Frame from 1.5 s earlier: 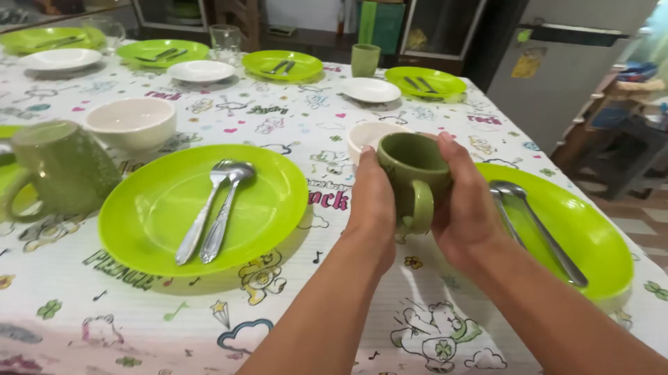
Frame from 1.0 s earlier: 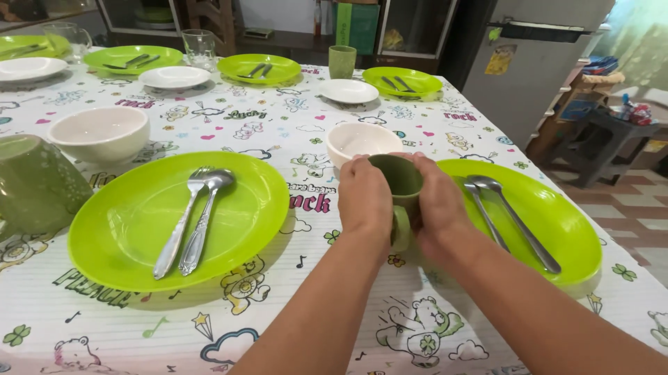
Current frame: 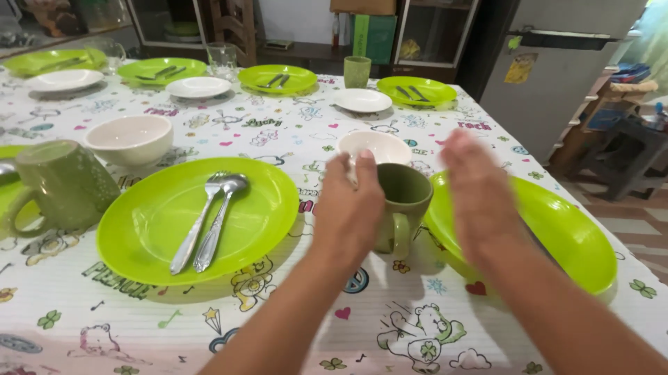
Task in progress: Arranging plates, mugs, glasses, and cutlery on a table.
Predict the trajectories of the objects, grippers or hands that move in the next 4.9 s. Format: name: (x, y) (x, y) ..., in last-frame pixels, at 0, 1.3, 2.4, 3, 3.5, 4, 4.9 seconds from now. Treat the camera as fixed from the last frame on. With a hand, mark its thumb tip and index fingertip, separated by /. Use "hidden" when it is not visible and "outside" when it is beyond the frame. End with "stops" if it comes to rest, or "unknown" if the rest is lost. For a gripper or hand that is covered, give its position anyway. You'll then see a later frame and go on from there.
green ceramic mug: (65, 187) (48, 167) outside (13, 169) outside outside outside
left hand: (364, 153)/(345, 155) (112, 179)/(20, 162) (37, 170)/(79, 180) (37, 169)/(77, 216) outside/(37, 132) outside outside
right hand: (465, 144)/(451, 134) (157, 158)/(152, 159) outside/(50, 120) (75, 125)/(77, 133) (95, 125)/(93, 135) (13, 82)/(48, 87) outside

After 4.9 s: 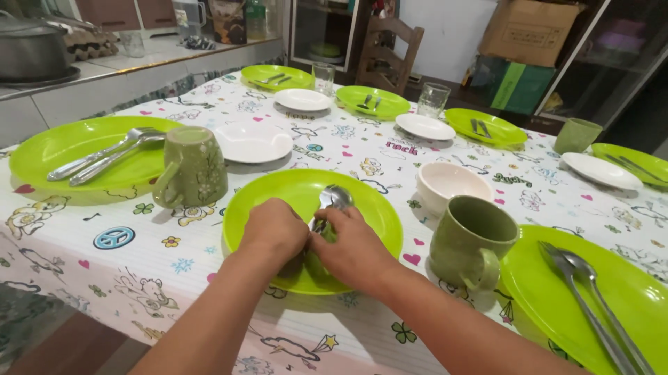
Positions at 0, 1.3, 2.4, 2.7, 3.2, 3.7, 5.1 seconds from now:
green ceramic mug: (194, 167) (194, 167) (194, 167) (194, 167) (194, 167) (194, 167) (219, 163)
silver fork: (318, 217) (324, 222) hidden hidden hidden (302, 247) (302, 247)
silver spoon: (334, 208) (339, 220) (200, 158) stops
left hand: (299, 229)/(295, 225) (325, 234)/(305, 224) (343, 187)/(326, 189) (392, 129)/(378, 140) (434, 141)/(417, 152) (464, 157)/(442, 166) (231, 155)/(216, 121)
right hand: (313, 237)/(319, 215) (329, 236)/(336, 215) (359, 225)/(362, 195) (374, 173)/(384, 141) (406, 185)/(422, 150) (434, 206)/(453, 180) (235, 158)/(231, 156)

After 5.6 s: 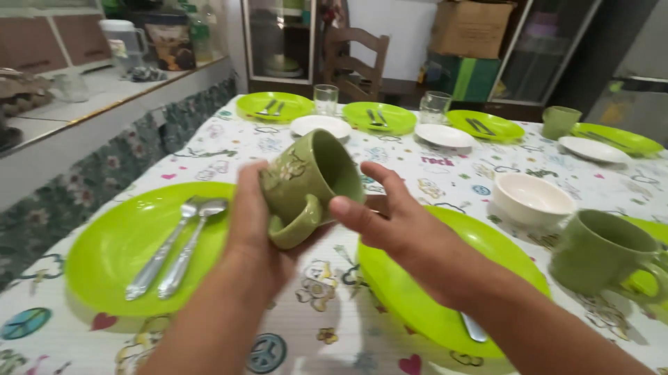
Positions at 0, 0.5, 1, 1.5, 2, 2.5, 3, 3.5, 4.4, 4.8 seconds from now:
green ceramic mug: (311, 185) (328, 220) (326, 230) (329, 220) (300, 212) stops
left hand: (265, 154)/(303, 166) (282, 188)/(323, 197) (289, 193)/(317, 192) (291, 169)/(302, 178) (583, 167)/(568, 157) outside outside outside outside outside
right hand: (347, 206)/(365, 178) (327, 182)/(324, 184) (332, 202)/(326, 206) (335, 194)/(320, 210) (525, 163)/(503, 162) outside outside outside outside outside

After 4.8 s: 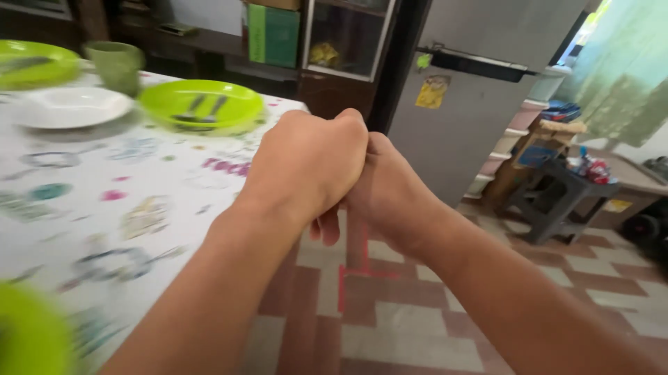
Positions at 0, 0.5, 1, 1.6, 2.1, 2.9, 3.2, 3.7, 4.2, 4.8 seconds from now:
silver fork: (214, 109) (214, 109) (214, 109) (214, 109) (194, 115) (206, 95) (202, 99) (191, 118) (201, 92) (199, 106)
silver spoon: (193, 108) (193, 108) (193, 108) (193, 108) (193, 108) (193, 108) (187, 98) (181, 105) (182, 79) (213, 107)
left hand: (343, 121)/(339, 183) (392, 74)/(387, 110) (311, 56)/(320, 81) (201, 89)/(185, 92) (202, 103)/(183, 99) (205, 89)/(195, 88) (203, 93)/(200, 99) (193, 109)/(201, 119) (192, 77)/(198, 95) (213, 98)/(216, 108)
right hand: (315, 178)/(302, 194) (374, 110)/(371, 109) (316, 82)/(308, 89) (244, 63)/(236, 71) (191, 60)/(161, 52) (174, 67)/(170, 76) (185, 90)/(175, 96) (192, 100)/(178, 105) (182, 72)/(187, 81) (206, 102)/(197, 110)

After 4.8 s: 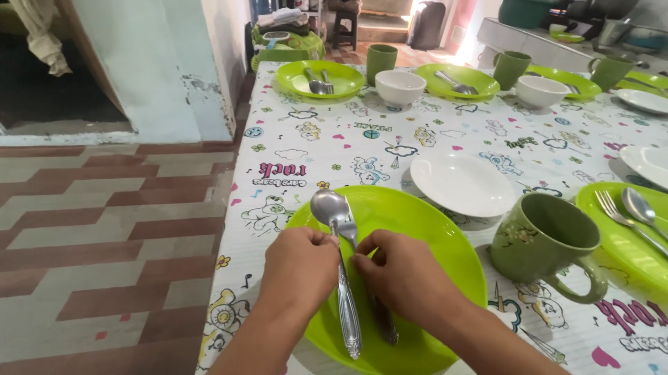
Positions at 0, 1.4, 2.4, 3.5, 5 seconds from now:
green ceramic mug: (543, 240) (543, 240) (543, 240) (570, 218) (514, 254)
silver fork: (357, 250) (367, 288) (376, 284) (366, 258) (366, 258)
silver spoon: (339, 260) (406, 251) (395, 257) (381, 232) (381, 232)
left hand: (333, 241)/(331, 255) (363, 246)/(354, 241) (364, 258)/(360, 263) (608, 251)/(499, 178) outside/(656, 218)
right hand: (352, 258)/(363, 258) (409, 252)/(409, 261) (402, 256)/(396, 256) (631, 205)/(587, 212) outside/(665, 283)

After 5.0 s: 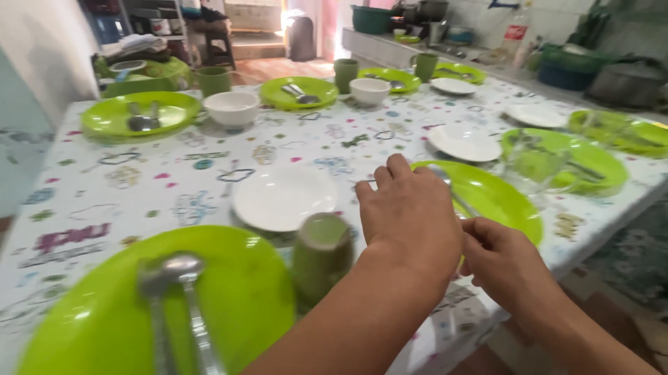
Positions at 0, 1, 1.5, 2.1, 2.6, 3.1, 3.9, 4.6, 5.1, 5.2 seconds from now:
silver fork: hidden (430, 184) (452, 213) (450, 216) (459, 215) (457, 220) (457, 219) (452, 199) stops
silver spoon: (455, 193) (453, 194) (456, 200) (462, 197) (485, 197) (473, 198) (471, 196) (465, 190) stops
left hand: (449, 244)/(414, 193) (459, 204)/(442, 210) (460, 205)/(431, 209) (446, 200)/(431, 204) (443, 199)/(442, 205) (437, 206)/(437, 215) (440, 212)/(435, 216) (459, 171)/(440, 172) (544, 163)/(496, 141) (563, 160)/(504, 133)
right hand: (453, 229)/(449, 241) (461, 198)/(464, 200) (454, 207)/(459, 202) (453, 205)/(466, 206) (478, 191)/(474, 200) (468, 195)/(459, 199) (466, 194)/(454, 199) (537, 170)/(547, 144) (571, 150)/(556, 165) (579, 150)/(565, 165)

